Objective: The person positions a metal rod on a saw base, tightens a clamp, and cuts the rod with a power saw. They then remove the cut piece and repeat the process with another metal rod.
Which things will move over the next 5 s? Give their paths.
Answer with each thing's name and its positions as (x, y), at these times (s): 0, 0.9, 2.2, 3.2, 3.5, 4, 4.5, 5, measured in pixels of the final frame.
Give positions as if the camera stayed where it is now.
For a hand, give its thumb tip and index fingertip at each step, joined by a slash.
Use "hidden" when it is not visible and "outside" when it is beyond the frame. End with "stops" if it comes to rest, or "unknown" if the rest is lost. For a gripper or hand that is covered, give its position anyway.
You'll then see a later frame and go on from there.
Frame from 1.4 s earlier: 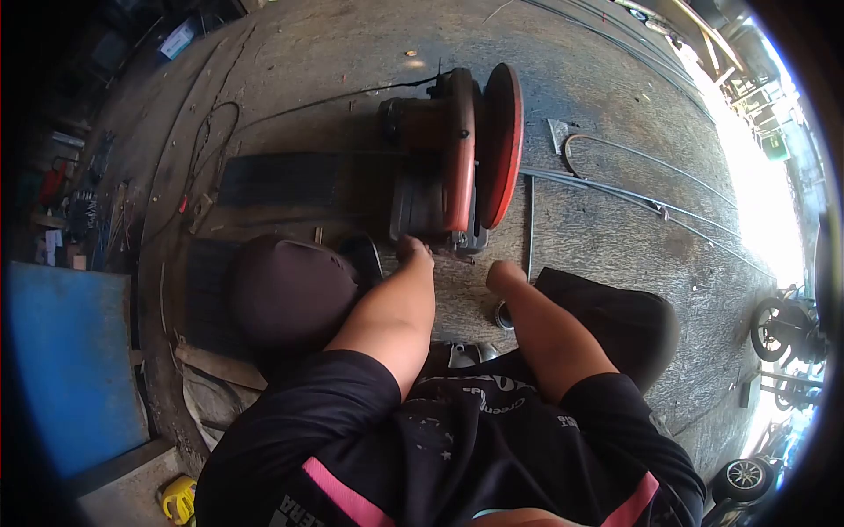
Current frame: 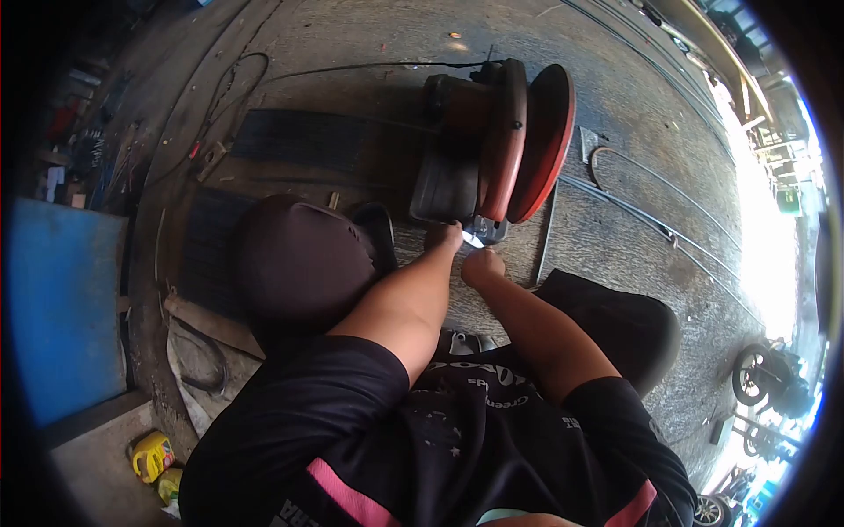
left hand: (454, 219)/(445, 230) (468, 235)/(453, 230) (470, 233)/(458, 233) stops
right hand: (473, 262)/(480, 259) (453, 254)/(467, 251) (461, 239)/(473, 243) stops

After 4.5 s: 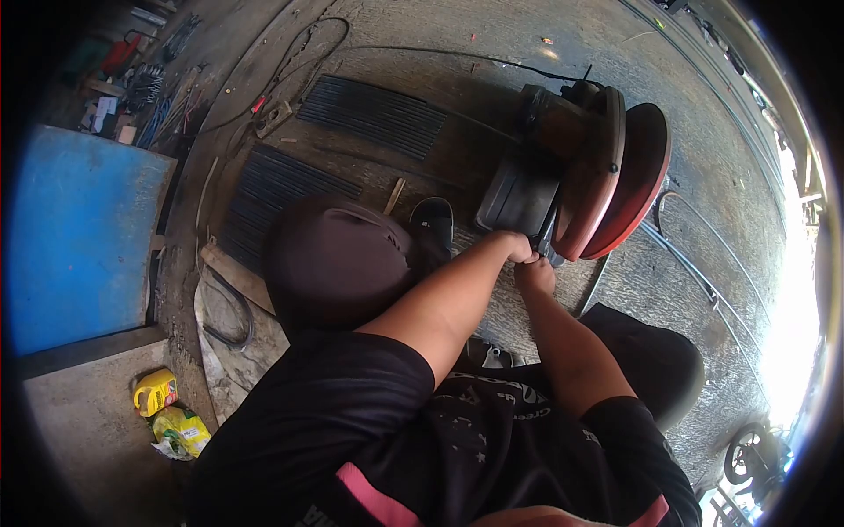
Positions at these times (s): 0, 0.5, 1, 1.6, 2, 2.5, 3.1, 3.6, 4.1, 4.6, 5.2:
left hand: (539, 258)/(518, 255) (540, 259)/(519, 256) (539, 261)/(516, 260) (538, 261)/(515, 261) (526, 244)/(505, 247) (418, 167)/(413, 144) (416, 175)/(412, 150) (425, 167)/(422, 145) (429, 161)/(424, 136) (429, 162)/(426, 138) (437, 154)/(432, 130)

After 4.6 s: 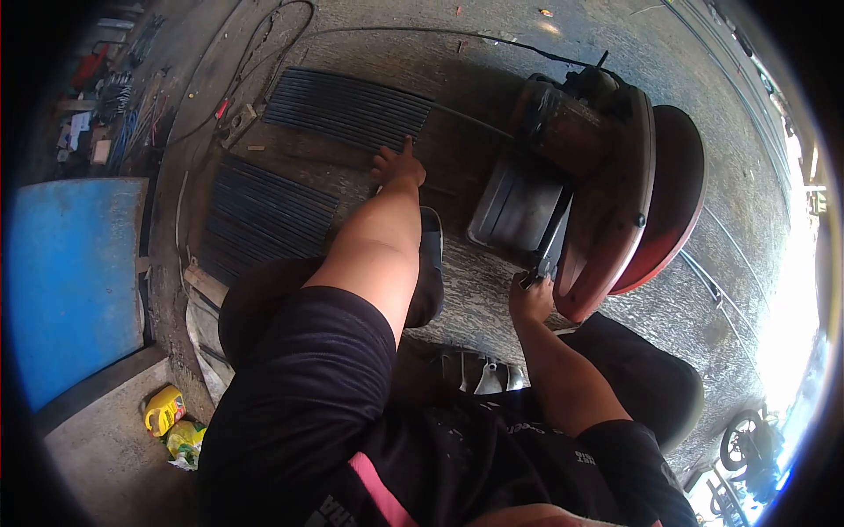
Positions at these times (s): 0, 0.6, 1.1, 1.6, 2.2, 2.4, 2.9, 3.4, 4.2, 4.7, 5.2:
left hand: (412, 168)/(407, 138) (420, 158)/(413, 129) (423, 155)/(414, 126) (420, 149)/(416, 123) (421, 138)/(418, 113) (422, 134)/(421, 110) (419, 132)/(420, 109) (419, 128)/(417, 112) (419, 124)/(419, 107) (408, 134)/(398, 119) (477, 231)/(473, 236)

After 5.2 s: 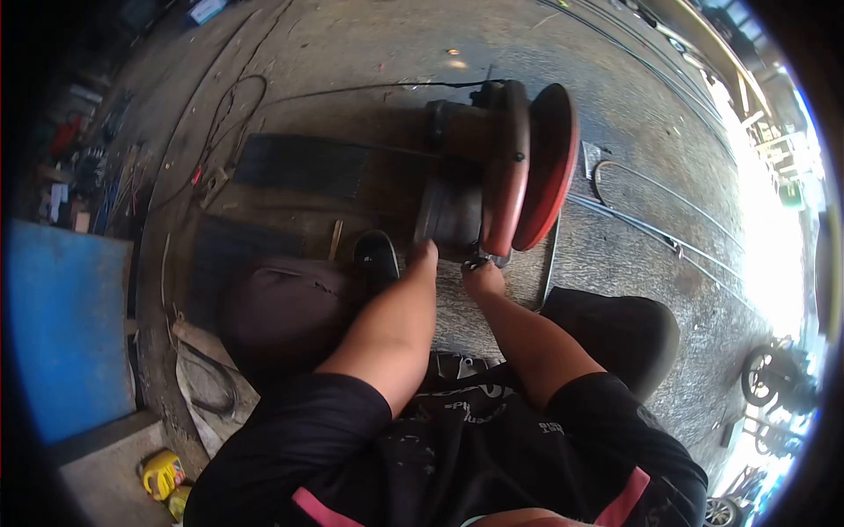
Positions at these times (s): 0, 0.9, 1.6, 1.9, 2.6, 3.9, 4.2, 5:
red chop saw: (509, 158) (509, 158) (509, 158) (509, 158) (509, 158) (529, 94) (525, 119) (509, 155)
left hand: (424, 241)/(422, 248) (476, 273)/(482, 278) (472, 269)/(478, 276) (471, 271)/(477, 278) (448, 234)/(440, 240) (559, 66)/(530, 54) (558, 91)/(496, 58) (524, 189)/(500, 154)
right hand: (469, 260)/(484, 266) (460, 262)/(471, 265) (467, 272)/(468, 271) (465, 266)/(468, 261) (481, 267)/(482, 266) (576, 77)/(579, 74) (568, 79)/(585, 76) (555, 162)/(578, 145)

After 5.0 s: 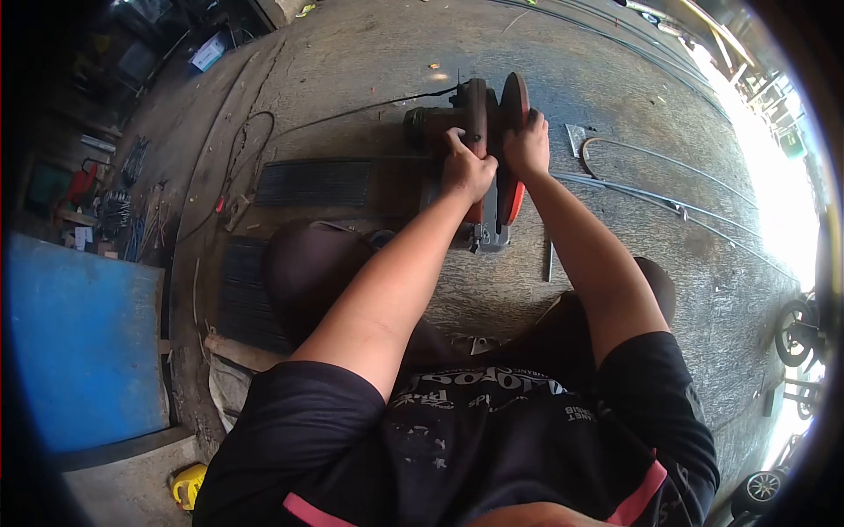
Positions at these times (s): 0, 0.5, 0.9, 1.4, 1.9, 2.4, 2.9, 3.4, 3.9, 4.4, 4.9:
left hand: (487, 157)/(461, 132) (486, 161)/(460, 139) (488, 162)/(461, 140) (488, 163)/(461, 143) (487, 163)/(461, 141) (487, 164)/(460, 144) (489, 166)/(462, 148) stops

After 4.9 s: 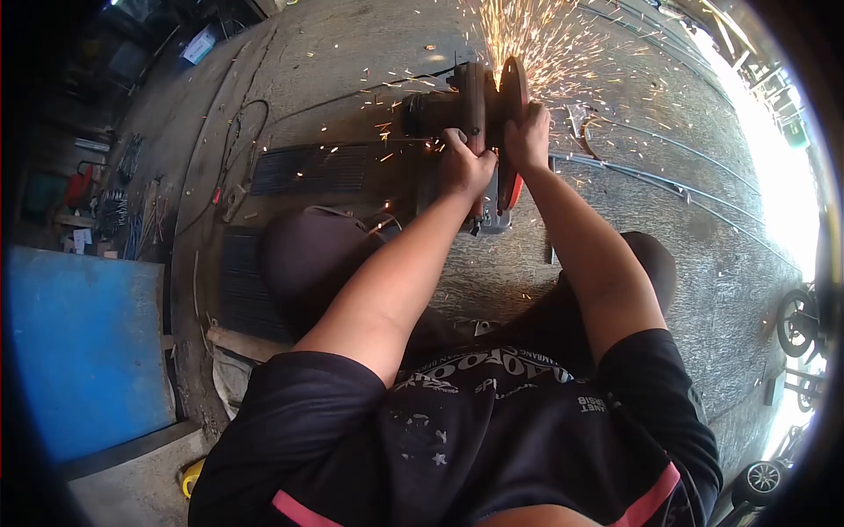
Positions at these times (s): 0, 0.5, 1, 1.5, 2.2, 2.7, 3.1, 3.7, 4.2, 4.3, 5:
red chop saw: (475, 120) (476, 123) (475, 123) (474, 124) (476, 134) (475, 134) (477, 131) (480, 109) (486, 41) (485, 44) (498, 52)
left hand: (488, 151)/(461, 135) (488, 153)/(462, 138) (489, 155)/(462, 140) (487, 155)/(461, 140) (483, 172)/(462, 158) (485, 168)/(458, 156) (488, 171)/(460, 157) (491, 110)/(436, 102) outside/(487, 4) outside/(489, 7) (638, 47)/(613, 25)
right hand: (514, 122)/(527, 108) (515, 125)/(527, 112) (513, 124)/(526, 112) (513, 125)/(527, 112) (512, 140)/(525, 124) (511, 137)/(527, 121) (516, 128)/(528, 124) (539, 77)/(537, 79) (537, 50)/(539, 40) (539, 51)/(540, 40) (610, 33)/(608, 31)

